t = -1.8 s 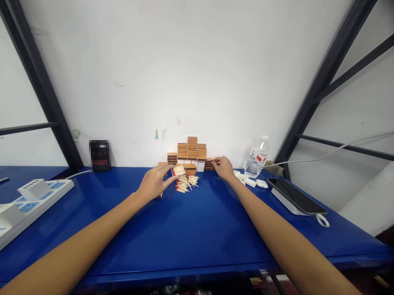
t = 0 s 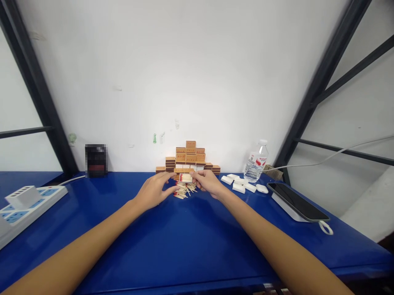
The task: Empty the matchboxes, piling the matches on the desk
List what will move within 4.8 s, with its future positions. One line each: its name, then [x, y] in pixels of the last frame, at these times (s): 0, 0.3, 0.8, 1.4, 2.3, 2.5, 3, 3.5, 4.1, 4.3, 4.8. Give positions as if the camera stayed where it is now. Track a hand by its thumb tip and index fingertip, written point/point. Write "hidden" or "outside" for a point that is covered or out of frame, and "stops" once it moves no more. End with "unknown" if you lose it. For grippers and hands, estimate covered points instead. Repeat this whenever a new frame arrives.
white matchbox tray: [186, 178] [192, 176] [190, 176] [188, 177] [183, 173] [182, 172] [235, 160] [245, 178] [241, 182] stops
orange matchbox sleeve: [156, 202] [156, 202] [156, 202] [156, 202] [156, 202] [156, 202] hidden hidden [169, 184] [172, 183] [178, 181]
left hand: [178, 187]/[177, 176] [175, 186]/[175, 180] [173, 186]/[171, 185] [169, 187]/[168, 187] [165, 187]/[158, 187] [167, 188]/[157, 187] [170, 193]/[157, 192] [166, 202]/[154, 197] [175, 189]/[173, 183] [179, 188]/[178, 180] [179, 188]/[178, 177]
right hand: [189, 172]/[194, 182] [194, 172]/[197, 181] [193, 177]/[194, 181] [192, 179]/[194, 183] [188, 179]/[187, 178] [189, 178]/[185, 177] [241, 157]/[244, 165] [241, 179]/[249, 182] [185, 178]/[188, 180] [175, 187]/[181, 184] [179, 181]/[186, 178]

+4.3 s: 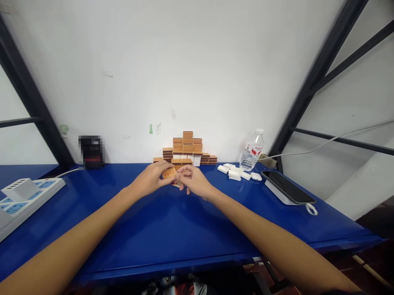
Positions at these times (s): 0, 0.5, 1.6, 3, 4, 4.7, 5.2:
orange matchbox sleeve: [169, 173] [175, 171] [176, 187] [175, 175] [220, 152] [212, 154] [213, 154]
white matchbox tray: hidden hidden hidden [166, 180] [175, 173] [176, 174] [179, 178]
bunch of red-tipped matches: hidden hidden hidden [165, 176] [173, 169] [174, 170] [176, 173]
left hand: [176, 177]/[175, 170] [176, 177]/[175, 167] [175, 189]/[177, 175] [178, 183]/[177, 170] [175, 178]/[173, 170] [176, 180]/[174, 170] [178, 185]/[179, 172]
right hand: [172, 176]/[178, 173] [176, 170]/[183, 168] [180, 186]/[180, 188] [179, 171]/[179, 180] [220, 149]/[224, 153] [214, 150]/[217, 155] [181, 169]/[187, 180]

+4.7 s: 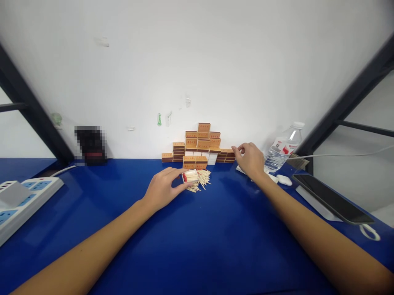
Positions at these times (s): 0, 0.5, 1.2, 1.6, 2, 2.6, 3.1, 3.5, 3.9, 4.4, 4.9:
white matchbox tray: [191, 176] [194, 182] [212, 166] [204, 165] [203, 168] [217, 155] [220, 153] [221, 153] [219, 156] [220, 158] [217, 162]
bunch of red-tipped matches: [191, 175] [195, 180] [211, 164] [202, 171] [202, 171] hidden hidden hidden hidden hidden hidden
orange matchbox: [189, 159] [189, 159] [189, 159] [189, 159] [189, 159] [177, 160] [184, 157] [194, 159] [196, 157] [196, 159] hidden
orange matchbox: [201, 160] [201, 160] [201, 160] [201, 160] [201, 160] [201, 160] [201, 160] [201, 160] [201, 160] [207, 160] [208, 167]
left hand: [192, 184]/[187, 171] [194, 191]/[194, 174] [184, 176]/[185, 170] [182, 175]/[184, 170] [176, 172]/[175, 164] [178, 165]/[179, 157] [183, 160]/[184, 157] [193, 162]/[197, 158] [199, 162]/[199, 159] [200, 164]/[201, 160] [201, 166]/[200, 160]
right hand: [234, 146]/[236, 152] [197, 172]/[204, 184] [213, 161]/[217, 170] [207, 166]/[207, 167] [208, 170]/[206, 168] [223, 159]/[220, 155] [225, 157]/[223, 156] [226, 156]/[223, 155] [223, 158]/[222, 159] [225, 155]/[224, 160] [222, 158]/[223, 165]

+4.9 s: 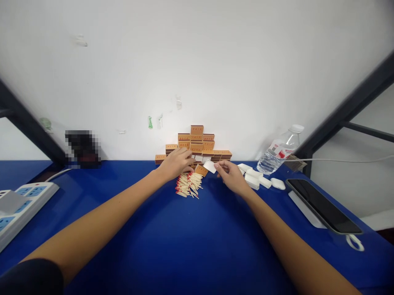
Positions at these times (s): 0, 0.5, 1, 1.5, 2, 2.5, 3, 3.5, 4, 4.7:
white matchbox tray: [210, 166] [208, 167] [210, 162] [207, 165] [203, 169] [205, 167] [200, 169] [215, 162] [244, 166] hidden
orange matchbox: [201, 170] [201, 170] [199, 162] [197, 161] stops
left hand: [194, 169]/[193, 163] [197, 168]/[194, 166] [198, 164]/[192, 162] [197, 165]/[191, 160] [194, 166]/[197, 161] [185, 165]/[177, 163] [182, 168]/[179, 159] [180, 165]/[174, 158] [149, 161]/[146, 165] [174, 156]/[169, 146]
right hand: [214, 163]/[216, 169] [211, 165]/[211, 171] [213, 160]/[211, 165] [211, 163]/[210, 167] [207, 167]/[206, 171] [208, 165]/[208, 171] [204, 167]/[203, 173] [218, 160]/[219, 165] [246, 163]/[250, 170] [229, 166]/[231, 168]

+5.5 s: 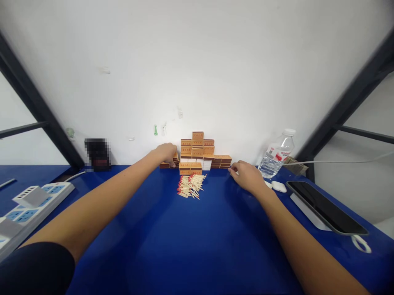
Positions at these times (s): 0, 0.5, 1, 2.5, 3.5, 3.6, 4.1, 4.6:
orange matchbox sleeve: [175, 153] [150, 172] [151, 176] [183, 180] [221, 154] [221, 153] [219, 156] [213, 156]
orange matchbox sleeve: [175, 158] [150, 177] [157, 181] [151, 181] stops
orange matchbox: [172, 163] [156, 186] [156, 186] hidden hidden hidden hidden hidden
left hand: [173, 166]/[173, 157] [154, 184]/[144, 177] [157, 186]/[146, 182] [183, 188]/[182, 176] [185, 190]/[180, 176] [185, 190]/[180, 176] [185, 192]/[181, 177] [186, 194]/[181, 175]
right hand: [231, 169]/[233, 172] [226, 169]/[228, 173] [217, 173]/[218, 177] [191, 177]/[191, 181] [223, 153]/[228, 156] [222, 154]/[226, 157] [219, 159]/[222, 158] [208, 162]/[211, 170]

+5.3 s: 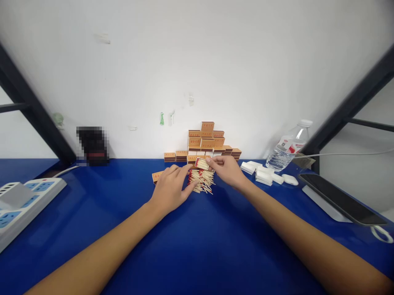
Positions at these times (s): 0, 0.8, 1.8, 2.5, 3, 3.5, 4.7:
white matchbox tray: [203, 164] [204, 167] [256, 162] [254, 166] stops
bunch of red-tipped matches: [203, 163] [204, 176] [204, 176] hidden hidden hidden hidden
orange matchbox sleeve: [158, 176] [162, 177] [178, 170] [193, 178] [217, 161] [237, 148] [237, 150]
white matchbox tray with matches: hidden hidden hidden [182, 183] [188, 174] [189, 176] [197, 181]
left hand: [196, 182]/[194, 168] [173, 181]/[157, 177] [177, 176]/[181, 166] [196, 185]/[196, 172] [193, 181]/[190, 169] [192, 181]/[191, 167] [195, 186]/[197, 166]
right hand: [205, 159]/[209, 169] [209, 170]/[207, 168] [253, 157]/[259, 165] [200, 176]/[197, 181] [221, 155]/[223, 162] [238, 145]/[242, 149] [199, 174]/[202, 184]

